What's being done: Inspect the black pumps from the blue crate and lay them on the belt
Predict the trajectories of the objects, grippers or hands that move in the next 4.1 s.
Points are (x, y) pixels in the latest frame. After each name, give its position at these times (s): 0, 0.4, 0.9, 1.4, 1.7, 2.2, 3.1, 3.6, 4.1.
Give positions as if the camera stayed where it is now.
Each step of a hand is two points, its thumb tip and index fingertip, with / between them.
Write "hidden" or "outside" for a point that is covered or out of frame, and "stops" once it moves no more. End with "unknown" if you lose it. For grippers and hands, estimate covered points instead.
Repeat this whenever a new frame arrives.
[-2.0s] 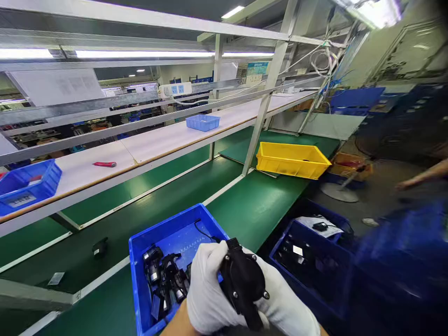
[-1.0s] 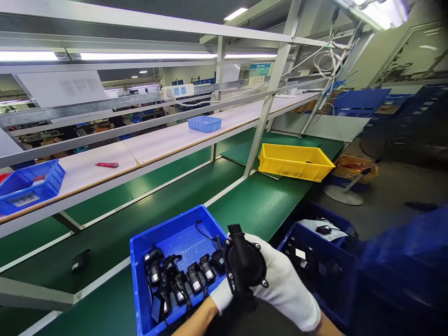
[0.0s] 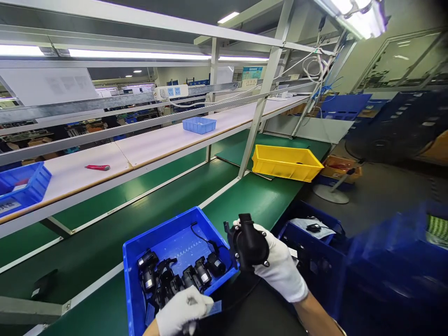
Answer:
black pump with cable and control box: (249, 245) (236, 247) (223, 250) (214, 255) (210, 257) (210, 260) (207, 264) (209, 261) (178, 223)
left hand: (207, 303)/(208, 311) (207, 317)/(204, 315) (179, 288)/(181, 289) unknown

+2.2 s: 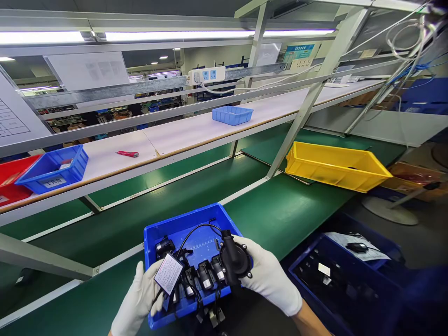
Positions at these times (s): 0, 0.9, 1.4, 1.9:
black pump with cable and control box: (235, 259) (233, 263) (235, 261) (201, 216)
left hand: (164, 287)/(173, 266) (156, 283)/(167, 263) (150, 283)/(162, 263) (115, 233)/(139, 241)
right hand: (228, 267)/(225, 239) (226, 272)/(221, 242) (224, 269)/(220, 241) (197, 218)/(194, 221)

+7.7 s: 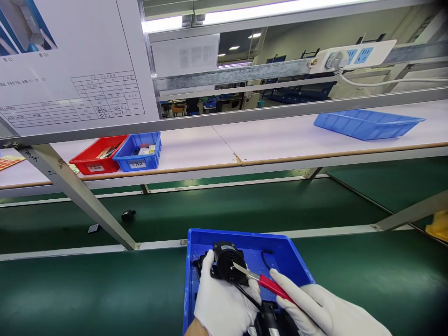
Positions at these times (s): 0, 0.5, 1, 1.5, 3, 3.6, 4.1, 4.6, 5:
black pump with cable and control box: (228, 262) (230, 265) (221, 260) (215, 261) (258, 282) (264, 280) (282, 287) (254, 266) (237, 253)
left hand: (216, 248)/(237, 262) (216, 249)/(242, 265) (204, 245)/(231, 258) (194, 240)/(227, 242) (176, 259)/(189, 234) (180, 256)/(192, 237) (177, 253)/(191, 238) (224, 269)/(222, 239) (217, 249)/(241, 240)

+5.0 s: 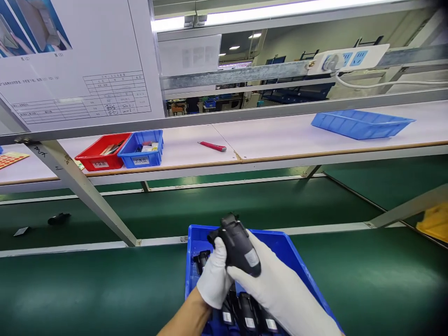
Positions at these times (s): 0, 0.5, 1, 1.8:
black pump with cable and control box: (237, 245) (408, 177) (249, 211) (188, 207)
left hand: (219, 240)/(241, 233) (264, 274)/outside (187, 208)/(185, 216) (184, 245)/(182, 242)
right hand: (236, 259)/(235, 233) (383, 195)/(343, 191) (240, 212)/(243, 205) (199, 219)/(201, 218)

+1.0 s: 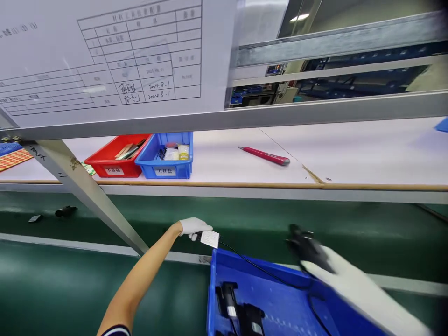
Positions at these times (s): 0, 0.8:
black pump with cable and control box: (308, 250) (210, 219)
left hand: (213, 227)/(209, 235) (204, 274)/(201, 265)
right hand: (297, 253)/(298, 240) (222, 237)/(224, 236)

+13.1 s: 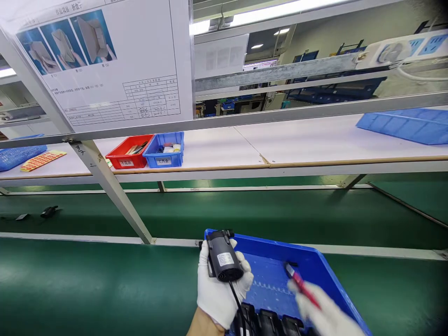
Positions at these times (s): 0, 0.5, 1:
black pump with cable and control box: (224, 256) (250, 286) outside
left hand: (208, 240)/(233, 241) (227, 257)/(264, 264) outside/(283, 296)

